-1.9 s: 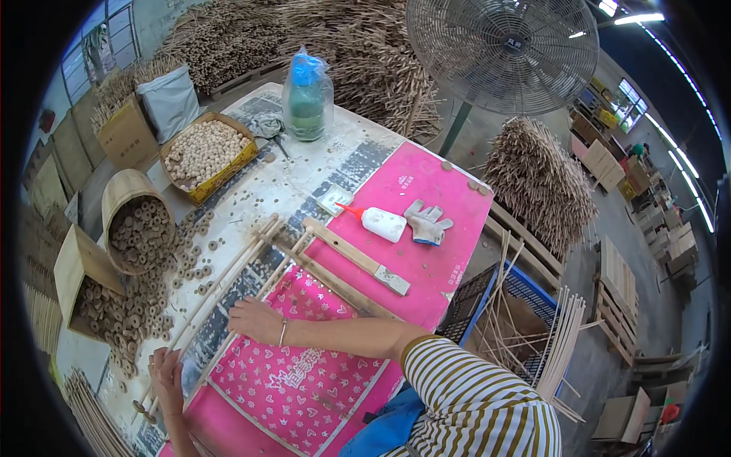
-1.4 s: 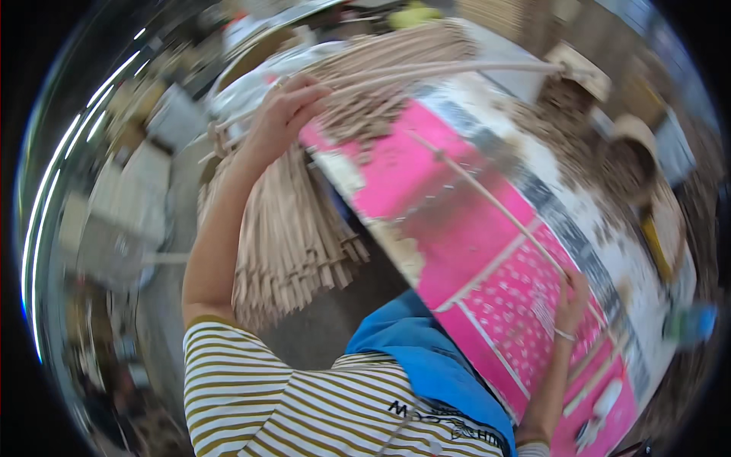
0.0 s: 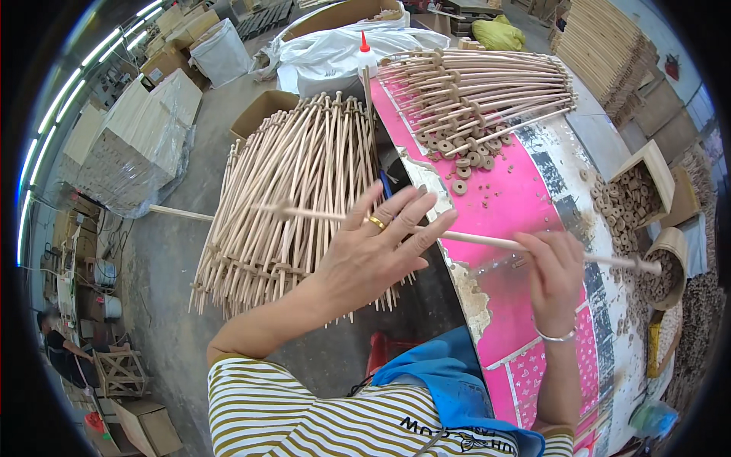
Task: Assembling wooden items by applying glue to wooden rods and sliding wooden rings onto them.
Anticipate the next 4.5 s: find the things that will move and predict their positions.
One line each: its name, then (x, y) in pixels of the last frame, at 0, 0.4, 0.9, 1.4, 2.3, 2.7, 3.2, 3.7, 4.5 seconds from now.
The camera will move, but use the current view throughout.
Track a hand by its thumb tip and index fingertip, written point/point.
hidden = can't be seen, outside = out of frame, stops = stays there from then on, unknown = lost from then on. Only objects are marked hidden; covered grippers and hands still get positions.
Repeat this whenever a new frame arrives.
single wooden rod with rings: (468, 238) (253, 177) hidden hidden hidden hidden hidden hidden hidden
white work glove with blue cuff: outside outside outside outside (591, 399) (548, 406) (546, 249) (520, 274) outside
left hand: (414, 251)/(445, 212) (248, 179)/(250, 154) (271, 181)/(271, 169) (352, 121)/(346, 97) (508, 277)/(520, 268) (472, 224)/(483, 213) (460, 223)/(468, 208) (456, 209)/(459, 195) (543, 429)/(550, 429)
right hand: (529, 253)/(525, 236) (531, 276)/(533, 257) (568, 408)/(579, 401) outside (587, 397)/(588, 399) (554, 401)/(555, 398) (522, 241)/(522, 241) (496, 268)/(494, 265) outside

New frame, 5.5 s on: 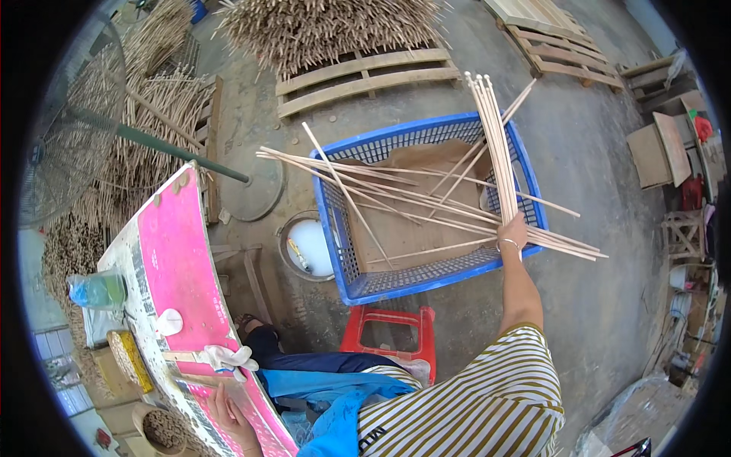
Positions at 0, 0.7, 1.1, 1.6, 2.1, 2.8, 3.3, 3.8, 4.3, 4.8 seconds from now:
large bundle of wooden rods: (499, 160) (148, 324) (190, 404) (284, 446) (296, 451) (304, 433) (314, 424) stops
small bunch of wooden rods: hidden hidden hidden hidden outside outside (187, 381) (201, 363) (181, 379) (196, 405)
handful of wooden rings: hidden hidden hidden hidden hidden hidden (215, 452) (206, 436) (208, 449) outside
left hand: (227, 402)/(219, 388) (217, 421)/(86, 381) (197, 446)/(149, 431) outside outside (278, 449)/(265, 449) (217, 447)/(210, 450) (206, 429)/(203, 433) (203, 455)/(201, 448) outside
right hand: (501, 226)/(514, 216) (191, 356)/(150, 271) outside (280, 434)/(250, 442) (253, 425)/(248, 428) (231, 428)/(228, 425) (220, 379)/(220, 369) (243, 378)/(244, 358) (230, 385)/(219, 363) (226, 398)/(219, 380)

